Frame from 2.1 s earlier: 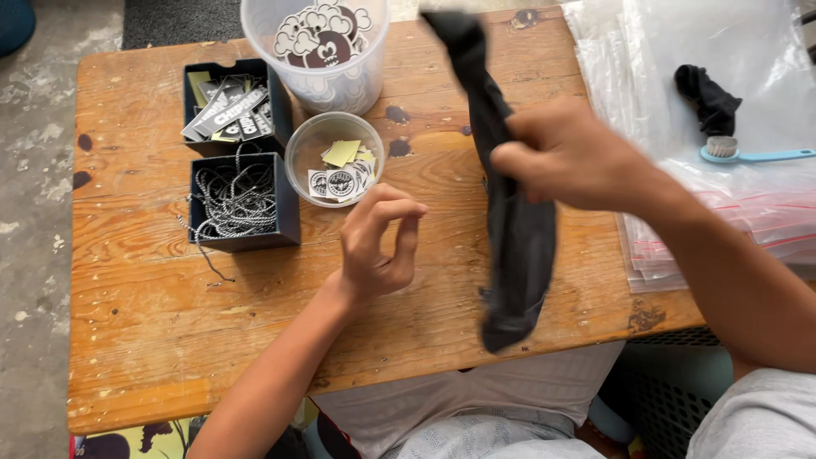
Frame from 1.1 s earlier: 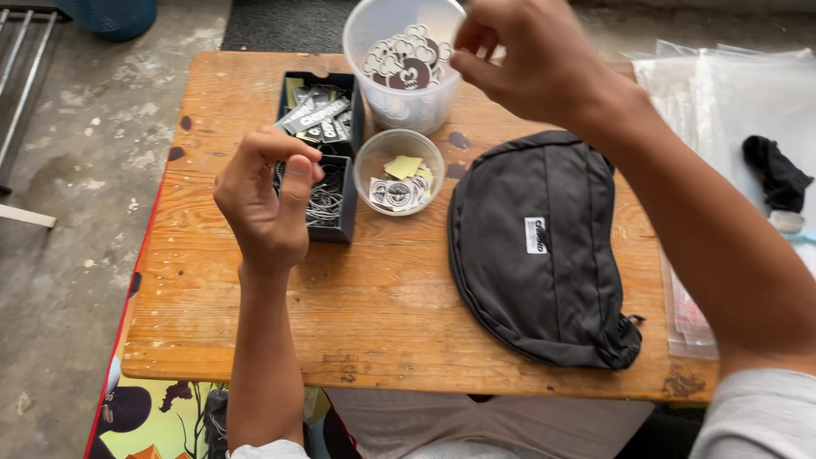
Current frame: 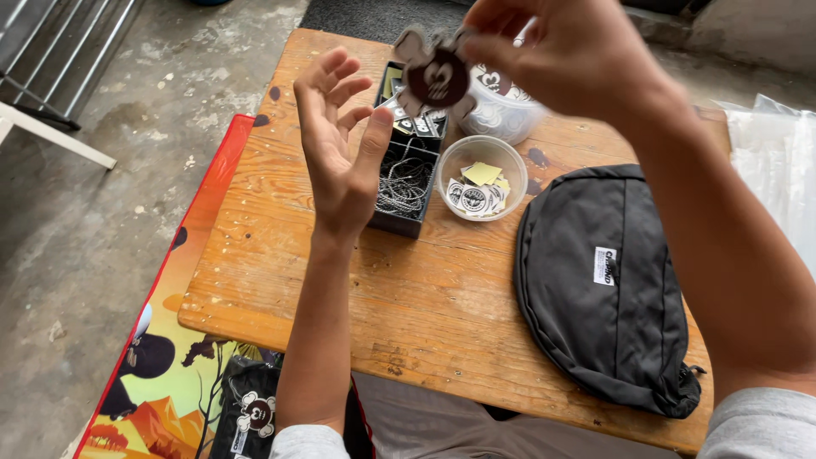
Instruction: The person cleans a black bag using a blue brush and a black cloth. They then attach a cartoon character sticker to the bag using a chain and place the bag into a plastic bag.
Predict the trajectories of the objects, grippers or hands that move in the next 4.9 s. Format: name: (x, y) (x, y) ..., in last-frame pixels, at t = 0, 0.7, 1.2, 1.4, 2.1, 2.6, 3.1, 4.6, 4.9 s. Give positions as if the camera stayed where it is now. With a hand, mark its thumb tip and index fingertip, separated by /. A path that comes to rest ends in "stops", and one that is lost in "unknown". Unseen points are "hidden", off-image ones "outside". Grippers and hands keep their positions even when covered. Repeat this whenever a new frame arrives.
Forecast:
cartoon skull and crossbones tag: (436, 77) (284, 147) (438, 161) (576, 237) (602, 305) (598, 312) (600, 315) (613, 318) (614, 319)
silver ball chain: hidden hidden hidden hidden (643, 295) (639, 300) (639, 302) (652, 317) (675, 339)
left hand: (385, 111)/(344, 59) (225, 129)/(224, 140) (416, 144)/(404, 148) (580, 218)/(567, 219) (628, 285)/(633, 280) (622, 294)/(628, 289) (623, 295)/(629, 295) (659, 297)/(658, 302) (661, 310)/(652, 315)
right hand: (466, 47)/(467, 37) (358, 225)/(354, 224) (652, 72)/(616, 72) (716, 212)/(688, 213) (656, 303)/(647, 293) (649, 312)/(646, 301) (650, 308)/(646, 302) (681, 310)/(674, 314) (717, 341)/(708, 340)

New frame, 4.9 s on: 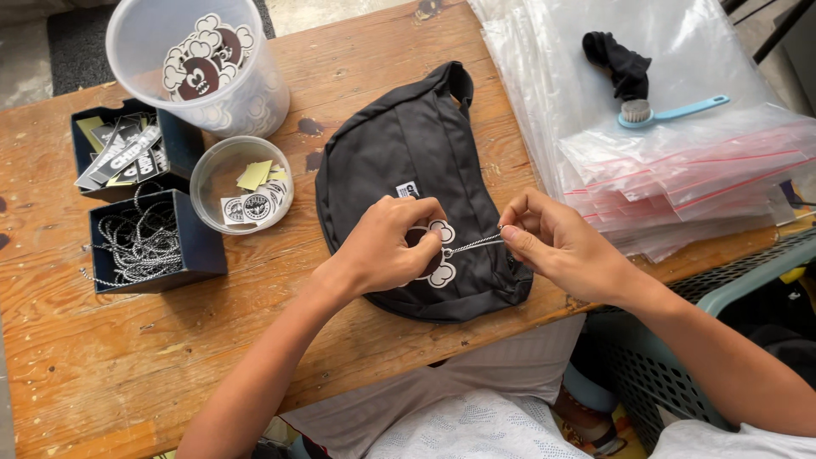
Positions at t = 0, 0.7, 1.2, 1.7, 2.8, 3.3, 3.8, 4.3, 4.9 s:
cartoon skull and crossbones tag: (427, 251) (455, 260) (416, 241) stops
silver ball chain: (476, 244) (485, 252) (511, 240) (514, 244) (518, 236) (520, 238) (522, 242) (521, 246) (524, 250)
left hand: (438, 230)/(437, 237) (489, 267)/(486, 250) (517, 253)/(512, 235) (513, 245)/(516, 241) (508, 234)/(512, 238) (509, 232)/(521, 231) (508, 235)/(521, 238) (512, 242)/(513, 250) (513, 241)/(525, 246)
right hand: (504, 228)/(501, 229) (504, 240)/(497, 240) (522, 233)/(513, 226) (517, 272)/(517, 253) (523, 247)/(522, 244) (533, 238)/(528, 240) (533, 234)/(530, 238) (532, 234)/(533, 239) (525, 235)/(528, 236)

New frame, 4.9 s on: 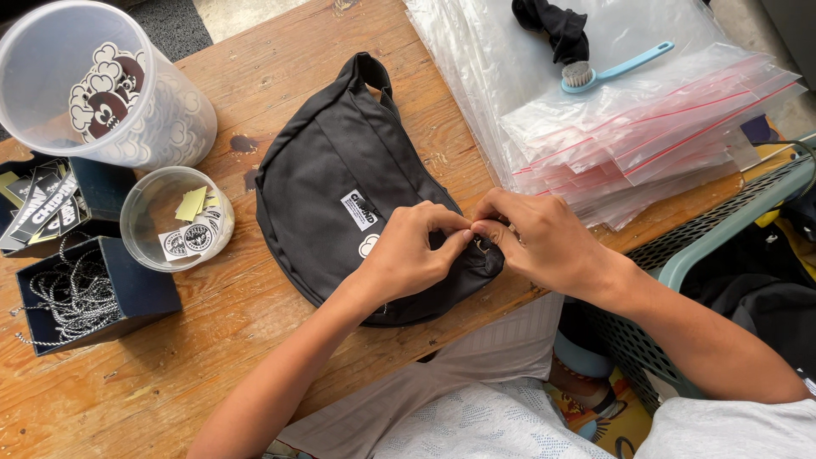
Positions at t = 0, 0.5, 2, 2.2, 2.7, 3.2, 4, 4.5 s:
cartoon skull and crossbones tag: (371, 246) (371, 246) (371, 246) (418, 264) (417, 260) (432, 252) stops
silver ball chain: (477, 240) (478, 239) (464, 247) (461, 248) (461, 247) (455, 229) (460, 219) (458, 220)
left hand: (463, 232)/(477, 236) (466, 233)/(475, 231) (433, 206)/(439, 189) (416, 275)/(406, 263) (414, 282)/(403, 276) (440, 232)/(433, 212) (443, 226)/(453, 220) (452, 222)/(440, 198)
right hand: (476, 223)/(479, 224) (476, 222)/(477, 221) (489, 228)/(487, 235) (489, 222)/(489, 232) (491, 222)/(488, 232) (460, 215)/(450, 208) (467, 205)/(465, 194) (461, 206)/(457, 192)

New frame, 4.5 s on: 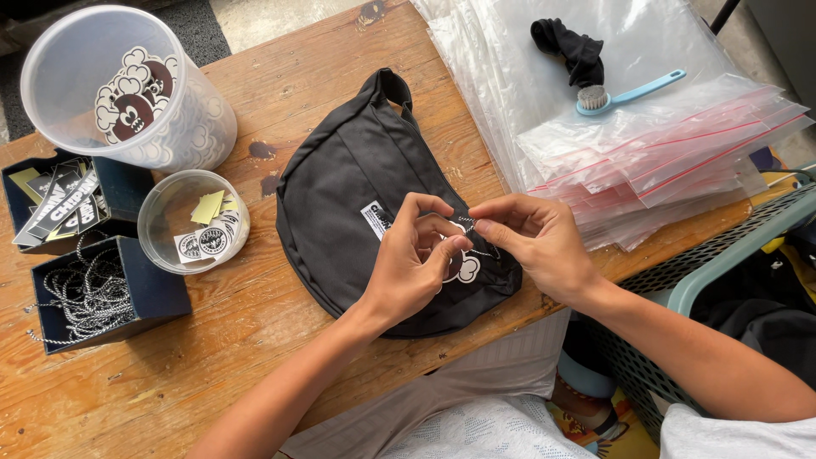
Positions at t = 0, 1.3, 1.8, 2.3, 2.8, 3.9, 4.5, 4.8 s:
silver ball chain: (472, 236) (463, 239) (461, 240) (470, 248) (466, 255) (464, 248) stops
left hand: (466, 238)/(455, 213) (463, 241)/(462, 216) (457, 248)/(467, 226) (460, 247)/(470, 230) (462, 244)/(475, 246) (460, 244)/(463, 249) (459, 244)/(466, 248) (461, 237)/(466, 240)
right hand: (475, 222)/(471, 208) (469, 243)/(464, 240) (474, 238)/(470, 241) (475, 247)/(480, 247) (474, 237)/(469, 245) (468, 243)/(481, 246) (473, 225)/(481, 250) (472, 237)/(472, 237)

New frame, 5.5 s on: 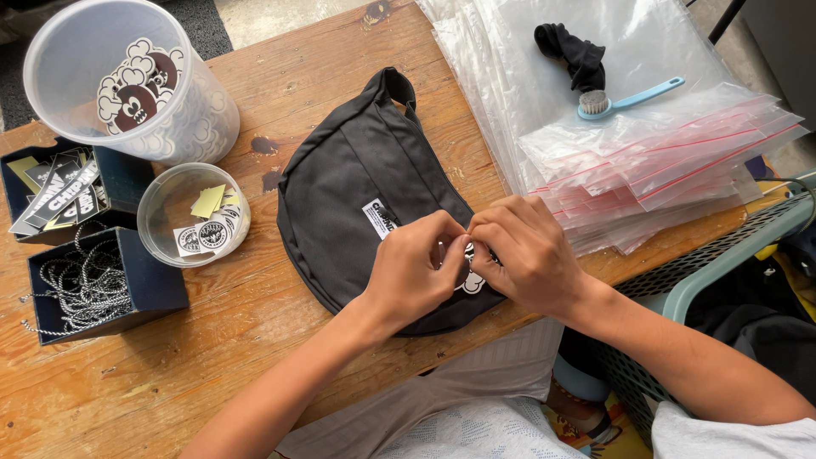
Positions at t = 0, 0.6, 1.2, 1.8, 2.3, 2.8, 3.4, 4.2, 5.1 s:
black crescent bag: (377, 203) (377, 203) (377, 203) (377, 203) (377, 203) (377, 203) (377, 203) (360, 237) outside
silver ball chain: (468, 246) (467, 243) (471, 242) (468, 239) (468, 241) (470, 247) (559, 288) (729, 365) (729, 365)
left hand: (461, 239)/(461, 242) (463, 233)/(467, 238) (473, 236)/(476, 244) (462, 224)/(467, 230) (462, 229)/(470, 232) (465, 237)/(463, 244) (460, 290)/(470, 265) (381, 383)/(385, 350) (621, 257)/(618, 256)
right hand: (478, 233)/(475, 242) (476, 233)/(478, 238) (483, 229)/(482, 234) (480, 228)/(478, 232) (479, 236)/(475, 238) (477, 239)/(478, 247) (456, 256)/(446, 219) (357, 153)/(351, 109) outside

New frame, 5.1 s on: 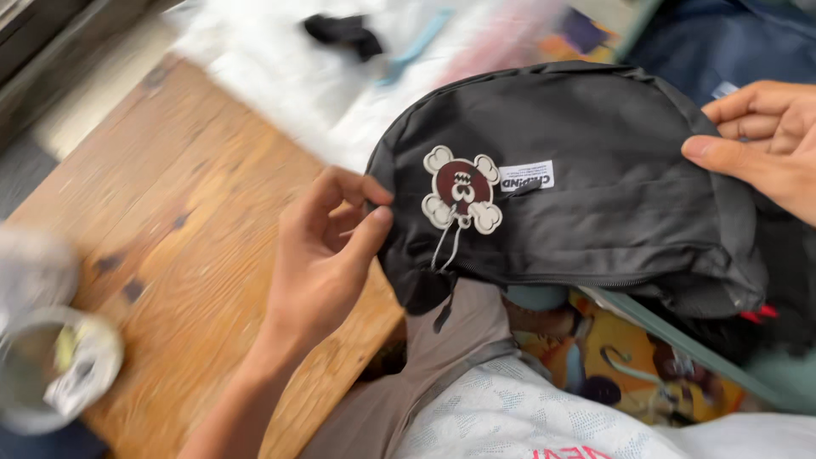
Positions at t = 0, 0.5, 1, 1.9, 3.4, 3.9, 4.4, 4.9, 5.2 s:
black crescent bag: (561, 185) (710, 233) (682, 228) (682, 228) hidden hidden hidden hidden hidden
blue brush: (414, 48) (414, 48) (414, 48) (398, 68) (411, 44) stops
black cloth: (344, 34) (344, 34) (344, 34) (344, 34) (344, 34) (194, 236) (295, 365) (226, 297) (125, 230)
clear zip plastic bag: (357, 64) (357, 64) (357, 64) (357, 64) (207, 233) (205, 244) stops
left hand: (386, 210)/(380, 211) (594, 178)/(595, 176) (409, 156)/(412, 141) (385, 114)/(396, 103) (231, 394)/(237, 375) (181, 337)/(123, 296) (192, 360)/(147, 306) (249, 381)/(147, 339) (242, 381)/(173, 335)
right hand: (686, 144)/(691, 128) (797, 256)/(815, 252) (561, 100)/(577, 63) (405, 70)/(392, 59) (274, 167)/(266, 126) (200, 276)/(167, 264) (276, 375)/(255, 390) (207, 316)/(194, 318) (86, 236)/(85, 235)

